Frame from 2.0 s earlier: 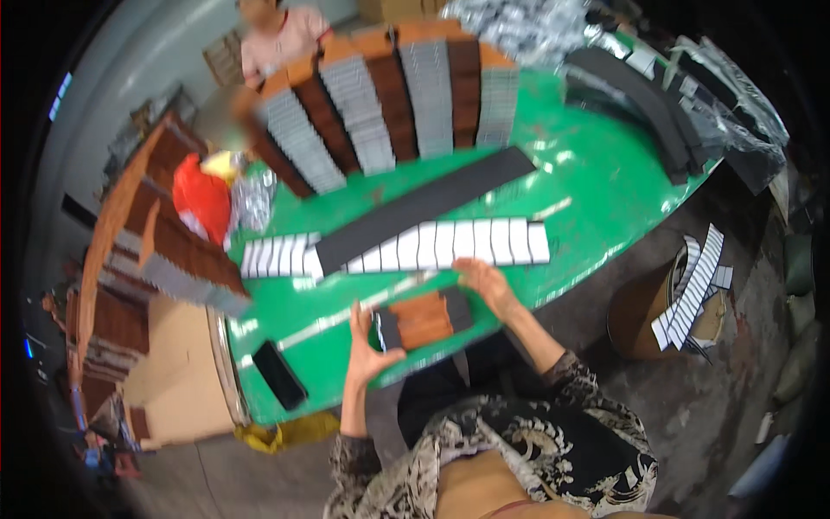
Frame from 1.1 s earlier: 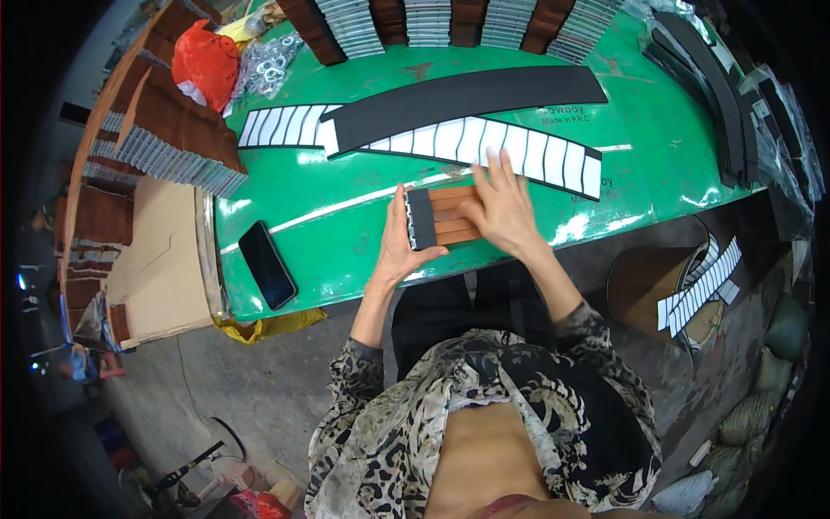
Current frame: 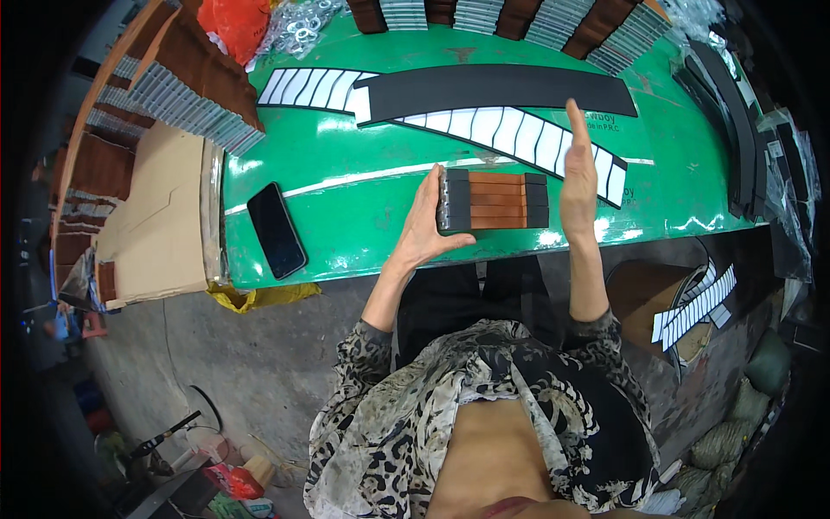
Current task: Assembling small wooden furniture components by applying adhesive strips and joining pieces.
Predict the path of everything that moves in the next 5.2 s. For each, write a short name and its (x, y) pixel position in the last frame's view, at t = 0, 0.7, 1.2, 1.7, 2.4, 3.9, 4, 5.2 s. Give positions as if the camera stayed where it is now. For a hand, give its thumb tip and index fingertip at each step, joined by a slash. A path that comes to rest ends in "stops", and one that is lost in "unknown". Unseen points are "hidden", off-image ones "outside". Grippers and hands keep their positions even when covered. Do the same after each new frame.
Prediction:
single brown wooden panel with black pads: hidden hidden (486, 178) (472, 179) (474, 175) (472, 172) stops
left hand: (476, 242)/(433, 165) (456, 187)/(454, 169) (433, 176)/(440, 171) (443, 176)/(445, 174) (448, 172)/(456, 162) (457, 180)/(458, 164) stops
right hand: (562, 149)/(566, 110) (520, 190)/(521, 163) (517, 187)/(517, 162) (469, 183)/(464, 170) (495, 172)/(491, 163) (485, 180)/(482, 159) (479, 179)/(476, 156) (476, 176)/(476, 160)

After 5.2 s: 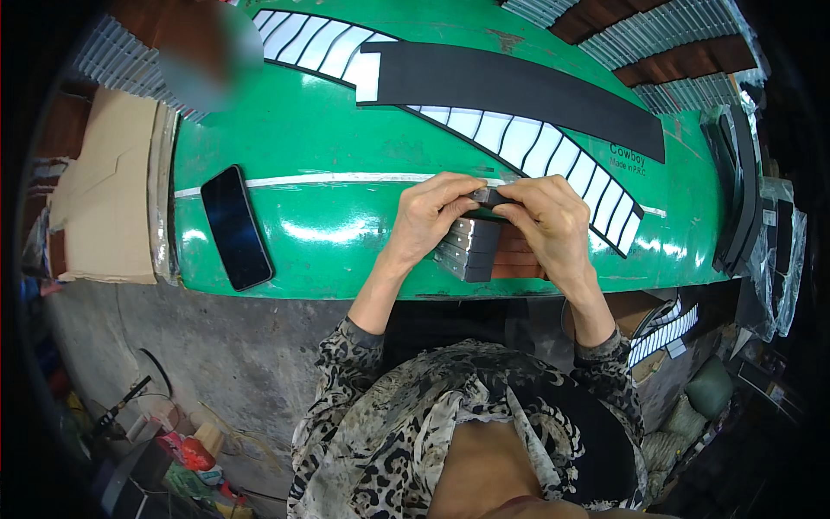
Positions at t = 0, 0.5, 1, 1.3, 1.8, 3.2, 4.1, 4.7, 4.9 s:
stack of brown wooden panels with black pads: (502, 253) (502, 253) (502, 253) (502, 253) (519, 241) (502, 248) (668, 224) (781, 166) (758, 100)
left hand: (474, 202)/(481, 183) (470, 204)/(478, 185) (463, 201)/(471, 185) (466, 195)/(474, 175) (455, 276)/(469, 176) (451, 275)/(441, 190) (633, 254)/(609, 208) (602, 258)/(595, 208) (552, 244)/(554, 212)
right hand: (503, 210)/(509, 191) (503, 210)/(509, 188) (520, 233)/(504, 205) (521, 225)/(505, 200) (542, 297)/(586, 209) (513, 279)/(552, 208) (634, 288)/(639, 224) (769, 177)/(751, 149) (760, 104)/(739, 88)

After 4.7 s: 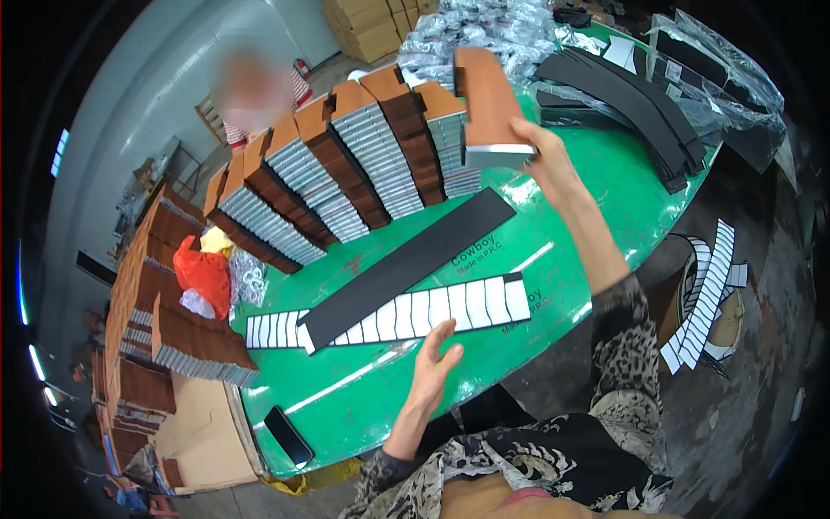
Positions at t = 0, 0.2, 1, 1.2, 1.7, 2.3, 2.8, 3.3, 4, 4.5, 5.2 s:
stack of brown wooden panels with black pads: (490, 110) (458, 90) (438, 80) (438, 83) (444, 85) (435, 83) stops
left hand: (465, 350)/(450, 321) (443, 365)/(437, 343) (440, 363)/(433, 347) (440, 361)/(434, 346) (434, 364)/(431, 351) (423, 366)/(420, 354) (409, 365)/(408, 355) (382, 368)/(378, 358) (394, 357)/(391, 354) unknown
right hand: (516, 123)/(502, 125) (476, 79)/(470, 91) (452, 59)/(452, 74) (448, 66)/(456, 77) (482, 67)/(454, 80) (458, 49)/(436, 73) (497, 60)/(475, 59) (479, 253)/(477, 263) (410, 385)/(412, 384) (410, 387)/(414, 386) (400, 392)/(401, 392)

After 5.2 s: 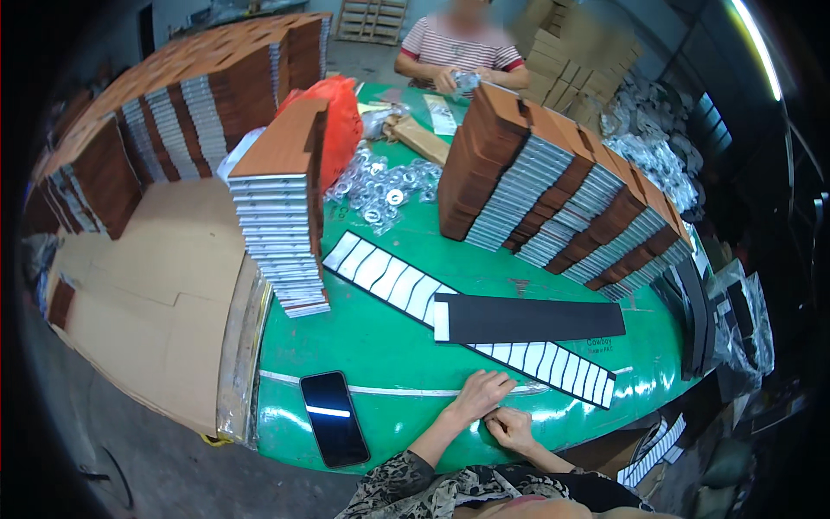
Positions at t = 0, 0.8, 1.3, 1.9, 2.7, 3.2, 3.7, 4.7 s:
left hand: (503, 394)/(511, 385) (497, 401)/(503, 395) (511, 421)/(518, 416) (370, 450)/(363, 439) (397, 417)/(396, 389) (478, 398)/(483, 383) (493, 400)/(478, 411) (453, 271)/(437, 263)
right hand: (490, 421)/(489, 421) (476, 430)/(476, 424) (530, 438)/(527, 435) (534, 428)/(529, 425) (534, 432)/(529, 428) (533, 431)/(531, 426) (534, 431)/(531, 427) (530, 440)/(527, 438)

